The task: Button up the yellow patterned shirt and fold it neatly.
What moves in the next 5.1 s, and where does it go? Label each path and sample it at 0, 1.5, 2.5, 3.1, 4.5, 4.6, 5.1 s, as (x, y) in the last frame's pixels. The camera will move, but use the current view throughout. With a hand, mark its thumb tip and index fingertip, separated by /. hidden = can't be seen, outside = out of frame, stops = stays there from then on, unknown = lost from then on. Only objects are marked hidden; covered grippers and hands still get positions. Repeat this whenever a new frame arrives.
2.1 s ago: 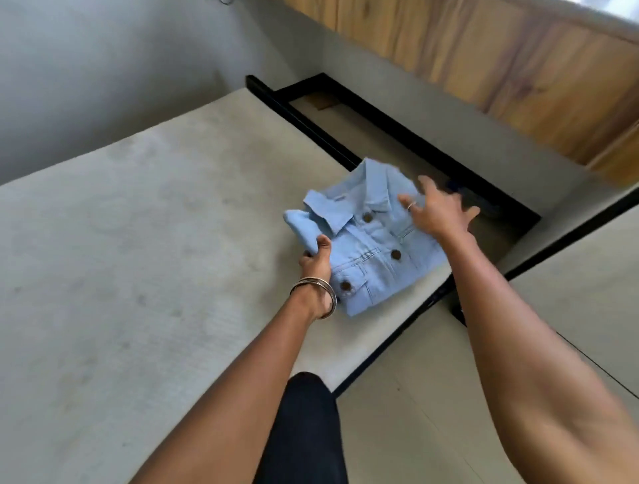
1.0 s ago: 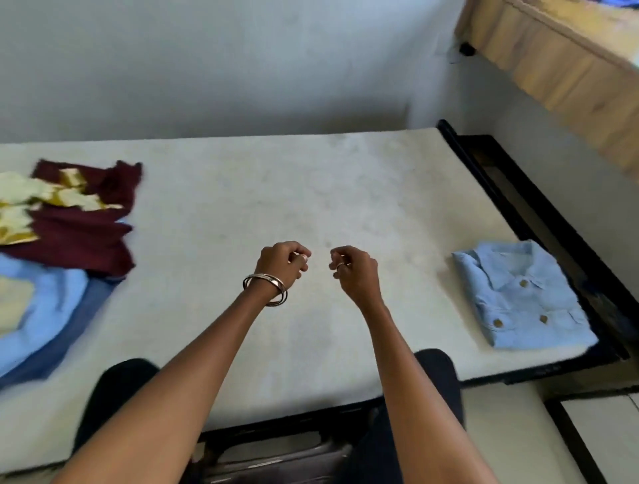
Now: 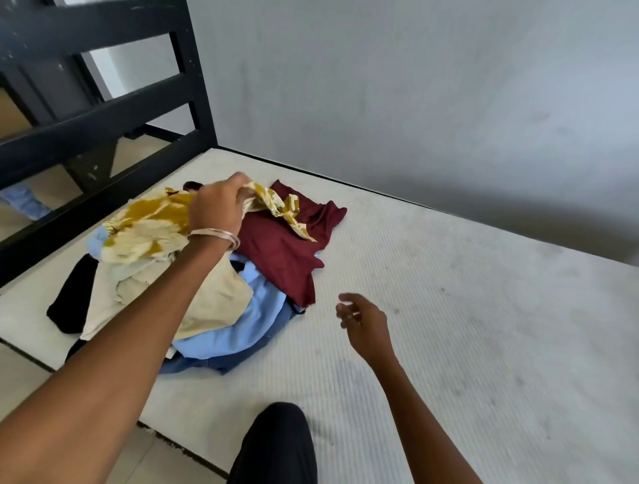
yellow patterned shirt: (168, 218) outside (492, 439) (496, 434) (506, 469) (506, 466) (507, 458)
left hand: (251, 184)/(249, 180) (451, 386)/(442, 381) (398, 443)/(387, 413) (431, 428)/(421, 427) (470, 473)/(478, 465) (472, 470)/(479, 463) (481, 466)/(482, 466)
right hand: (339, 304)/(341, 294) outside outside outside outside/(489, 480) outside/(488, 477) (496, 477)/(490, 469)

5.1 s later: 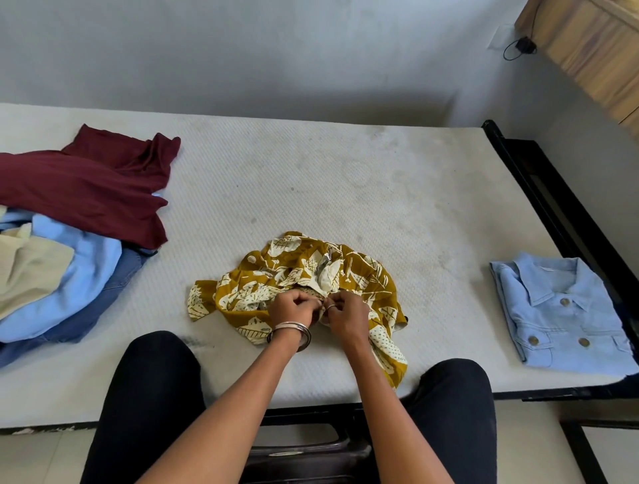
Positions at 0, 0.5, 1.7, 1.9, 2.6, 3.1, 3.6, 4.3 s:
yellow patterned shirt: (303, 279) (300, 276) (296, 245) (298, 244) (293, 254) (287, 255) (293, 261) (295, 260)
left hand: (317, 302)/(317, 302) (317, 319)/(310, 303) (276, 330)/(253, 315) (268, 317)/(257, 312) (265, 344)/(259, 345) (247, 310)/(242, 302) (279, 371)/(265, 361) (278, 360)/(272, 358)
right hand: (331, 305)/(326, 302) (322, 285)/(318, 286) (339, 315)/(334, 305) (371, 303)/(370, 291) (316, 309)/(308, 304) (380, 283)/(385, 267) (358, 343)/(361, 333) (366, 335)/(364, 332)

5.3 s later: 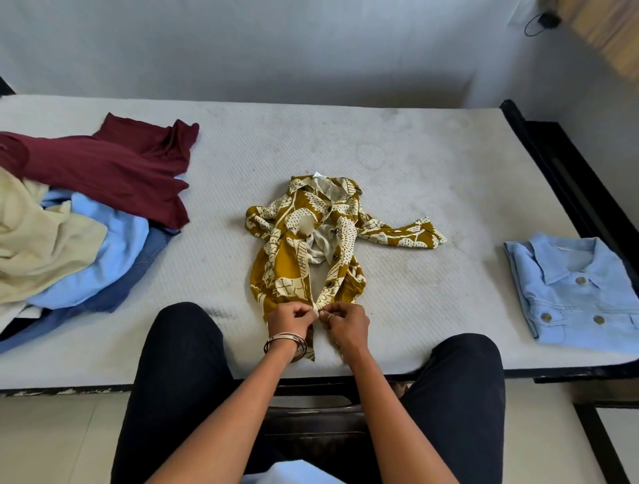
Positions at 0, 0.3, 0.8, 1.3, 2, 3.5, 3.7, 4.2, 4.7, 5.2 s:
yellow patterned shirt: (312, 245) (312, 245) (311, 243) (313, 238) (313, 229) (312, 240) (311, 236) stops
left hand: (317, 314)/(313, 311) (315, 310)/(317, 308) (321, 293)/(318, 292) (298, 278)/(302, 277) (283, 280)/(284, 283) (316, 302)/(313, 300) (323, 297)/(320, 297) (323, 302)/(321, 298) (328, 297)/(327, 292) (326, 287)/(326, 292)
right hand: (323, 314)/(322, 313) (329, 313)/(326, 313) (338, 288)/(331, 286) (316, 297)/(317, 291) (376, 276)/(376, 274) (372, 313)/(372, 318) (357, 301)/(358, 307) (329, 303)/(332, 302) (336, 302)/(333, 299) (333, 298)/(329, 291)

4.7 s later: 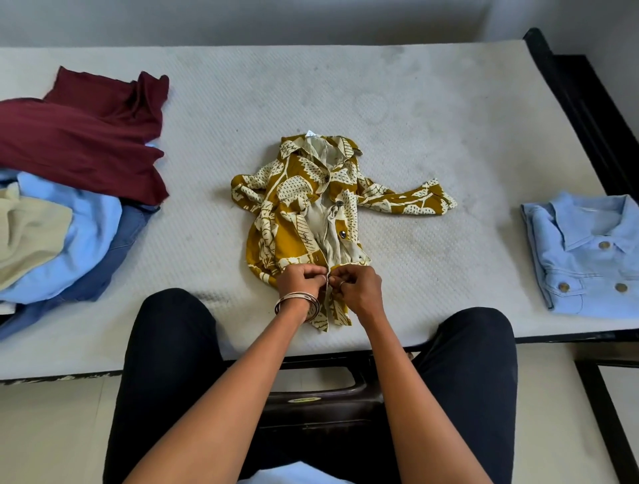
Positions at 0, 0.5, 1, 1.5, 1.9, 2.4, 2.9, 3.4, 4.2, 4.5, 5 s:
yellow patterned shirt: (310, 210) (309, 209) (306, 210) (307, 212) (307, 211) (306, 211) (305, 224) (307, 217) (305, 223) stops
left hand: (326, 277)/(325, 270) (323, 266)/(324, 270) (331, 275)/(323, 269) (324, 280)/(327, 269) (329, 278)/(326, 268) (318, 274)/(323, 263) (292, 280)/(295, 285) (305, 281)/(298, 275) (320, 262)/(310, 264) (301, 267)/(291, 260) (292, 275)/(288, 265)
right hand: (335, 281)/(332, 277) (331, 278)/(327, 271) (348, 279)/(342, 274) (339, 279)/(337, 274) (334, 277)/(333, 271) (339, 281)/(330, 277) (328, 327)/(322, 323) (337, 277)/(330, 267) (330, 270)/(329, 264) (363, 263)/(365, 256) (335, 290)/(329, 292)

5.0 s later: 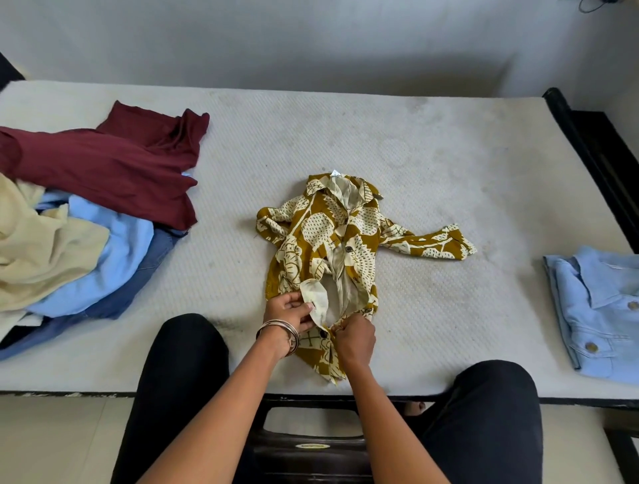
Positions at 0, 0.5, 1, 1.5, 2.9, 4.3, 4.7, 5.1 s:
left hand: (310, 310)/(305, 299) (341, 307)/(333, 293) (344, 313)/(343, 305) (343, 306)/(339, 298) (320, 309)/(311, 300) (330, 312)/(330, 303) (327, 302)/(329, 300) (325, 304)/(328, 302)
right hand: (351, 329)/(345, 331) (345, 306)/(347, 305) (349, 309)/(347, 305) (346, 299)/(344, 298) (344, 318)/(339, 312) (342, 310)/(338, 311) (341, 311)/(338, 309) (338, 312)/(335, 316)

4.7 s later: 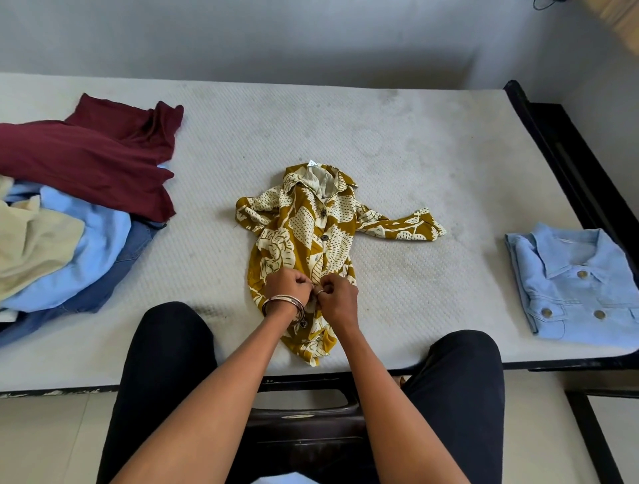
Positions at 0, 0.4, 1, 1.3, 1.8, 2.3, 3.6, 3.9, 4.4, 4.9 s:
left hand: (307, 283)/(309, 281) (305, 285)/(308, 283) (302, 285)/(295, 275) (289, 286)/(286, 275) (290, 278)/(286, 277) (296, 281)/(303, 276) (296, 289)/(297, 298) (300, 276)/(303, 271) (291, 279)/(288, 267) (296, 269)/(293, 273)
right hand: (321, 291)/(319, 289) (319, 292)/(315, 296) (304, 317)/(305, 320) (308, 281)/(304, 273) (300, 283)/(300, 280) (311, 283)/(311, 280) (313, 300)/(310, 303) (310, 324)/(306, 327) (315, 279)/(311, 276) (312, 278)/(308, 277)

